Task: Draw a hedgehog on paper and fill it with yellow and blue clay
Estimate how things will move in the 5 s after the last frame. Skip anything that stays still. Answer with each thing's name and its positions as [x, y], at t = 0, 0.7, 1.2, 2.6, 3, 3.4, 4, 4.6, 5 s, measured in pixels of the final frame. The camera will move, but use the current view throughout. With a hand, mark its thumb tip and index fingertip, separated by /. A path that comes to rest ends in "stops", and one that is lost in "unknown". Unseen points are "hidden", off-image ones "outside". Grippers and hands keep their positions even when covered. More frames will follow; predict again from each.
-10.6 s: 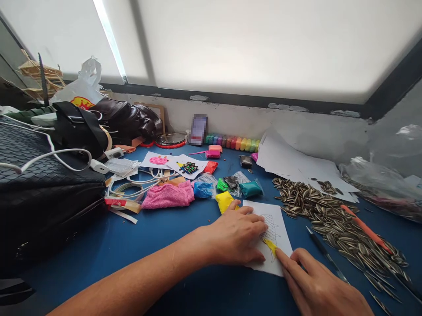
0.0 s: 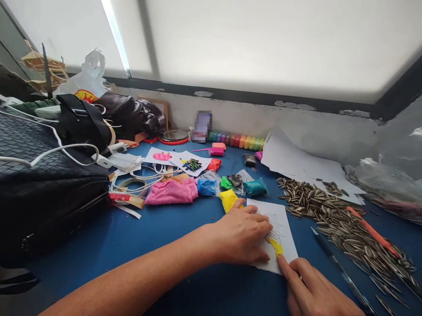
white paper with hedgehog drawing: [271, 236] [271, 236] [271, 236] [271, 237] [271, 238] [272, 252] [270, 255] stops
left hand: [268, 261]/[266, 238] [269, 262]/[266, 239] [267, 261]/[273, 226] [250, 230]/[247, 218] [250, 230]/[249, 219] [248, 227]/[250, 217] [242, 231]/[249, 229] [250, 232]/[257, 237] [251, 231]/[257, 236]

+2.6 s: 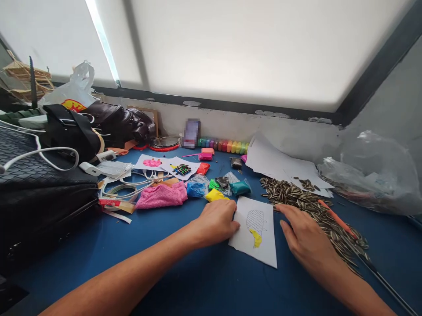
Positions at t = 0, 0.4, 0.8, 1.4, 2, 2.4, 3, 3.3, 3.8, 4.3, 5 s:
white paper with hedgehog drawing: [255, 230] [255, 232] [256, 244] [253, 245] stops
left hand: [236, 225]/[234, 215] [236, 225]/[235, 216] [234, 222]/[236, 214] [228, 227]/[235, 225] [236, 227]/[242, 231] stops
right hand: [284, 220]/[274, 208] [272, 206]/[261, 196] [287, 231]/[278, 218] [269, 247]/[258, 245] [261, 246]/[240, 242] [262, 248]/[242, 246] [266, 250]/[243, 245] [265, 249]/[244, 244] [267, 254]/[244, 246] stops

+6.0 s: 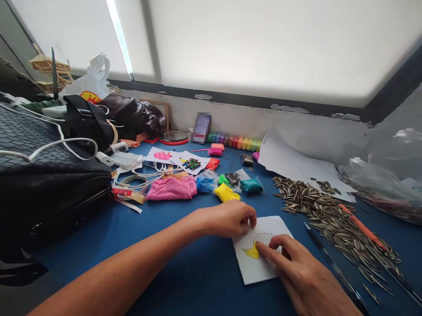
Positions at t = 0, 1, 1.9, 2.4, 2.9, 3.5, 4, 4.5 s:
left hand: [243, 227]/[253, 230] [240, 262]/[254, 229] [242, 264]/[254, 230] [239, 259]/[254, 230] [239, 258]/[255, 231] [240, 262]/[254, 231] [238, 258]/[254, 231] [240, 262]/[254, 232]
right hand: [282, 263]/[256, 245] [287, 270]/[256, 246] [283, 276]/[254, 251] [273, 277]/[250, 253] [258, 275]/[244, 251] [270, 273]/[259, 250] [268, 273]/[255, 254] [271, 276]/[257, 257]

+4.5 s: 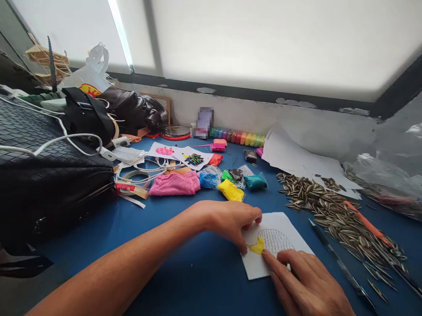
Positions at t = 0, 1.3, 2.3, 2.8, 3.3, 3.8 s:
white paper with hedgehog drawing: [273, 243] [272, 243] [269, 243] [268, 240] [265, 228] [267, 221]
left hand: [245, 258]/[259, 228] [246, 258]/[259, 227] [252, 225]/[256, 216] [251, 218]/[250, 218] [251, 216]/[261, 200] [257, 210]/[254, 208]
right hand: [277, 272]/[263, 254] [270, 267]/[262, 239] [273, 262]/[265, 236] [291, 249]/[281, 229] [291, 252]/[278, 241] [293, 252]/[278, 237]

